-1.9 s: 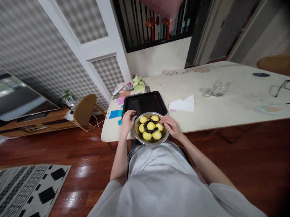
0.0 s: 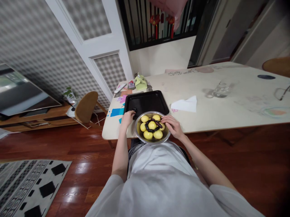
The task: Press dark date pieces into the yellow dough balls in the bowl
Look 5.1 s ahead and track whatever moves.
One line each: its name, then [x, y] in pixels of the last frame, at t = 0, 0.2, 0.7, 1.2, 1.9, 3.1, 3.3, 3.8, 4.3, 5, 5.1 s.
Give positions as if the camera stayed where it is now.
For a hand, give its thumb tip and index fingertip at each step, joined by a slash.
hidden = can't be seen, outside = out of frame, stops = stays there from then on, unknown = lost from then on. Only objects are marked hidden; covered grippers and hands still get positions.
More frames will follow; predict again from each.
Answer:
left hand: [133, 114]/[137, 113] [133, 115]/[137, 115] [134, 114]/[136, 112] [150, 119]/[152, 116] [131, 112]/[135, 109] [148, 125]/[149, 126] [147, 125]/[150, 126] [134, 110]/[138, 109] [135, 110]/[137, 108] [155, 128]/[156, 126] [155, 129]/[156, 125]

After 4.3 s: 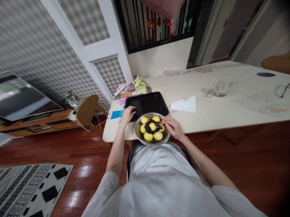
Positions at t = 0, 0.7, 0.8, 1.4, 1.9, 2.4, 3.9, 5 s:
left hand: [135, 112]/[137, 110] [155, 130]/[156, 127] [155, 130]/[156, 126] [139, 119]/[141, 117] [151, 132]/[152, 123] [159, 136]/[156, 118] [159, 130]/[159, 124] [154, 124]/[154, 121]
right hand: [165, 124]/[161, 126] [166, 124]/[161, 126] [165, 124]/[161, 126] [166, 124]/[161, 125] [165, 124]/[161, 124] [159, 130]/[157, 124] [159, 128]/[158, 125] [154, 130]/[155, 130]

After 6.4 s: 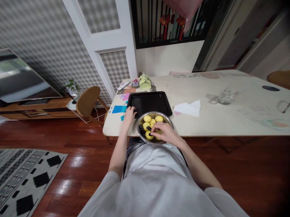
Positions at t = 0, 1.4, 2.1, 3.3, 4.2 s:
bunch of dark date pieces: [145, 130] [145, 130] [146, 127] [134, 114] [136, 114]
left hand: [135, 112]/[136, 110] [146, 134]/[148, 129] [150, 131]/[150, 126] [135, 113]/[136, 111] [135, 113]/[137, 111]
right hand: [150, 133]/[152, 134] [150, 133]/[146, 133] [152, 130]/[148, 128] [147, 135]/[142, 131] [143, 131]/[140, 130]

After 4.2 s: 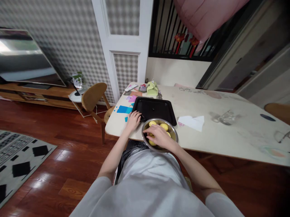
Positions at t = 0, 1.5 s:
right hand: [146, 136]/[143, 134] [141, 112]/[141, 110]

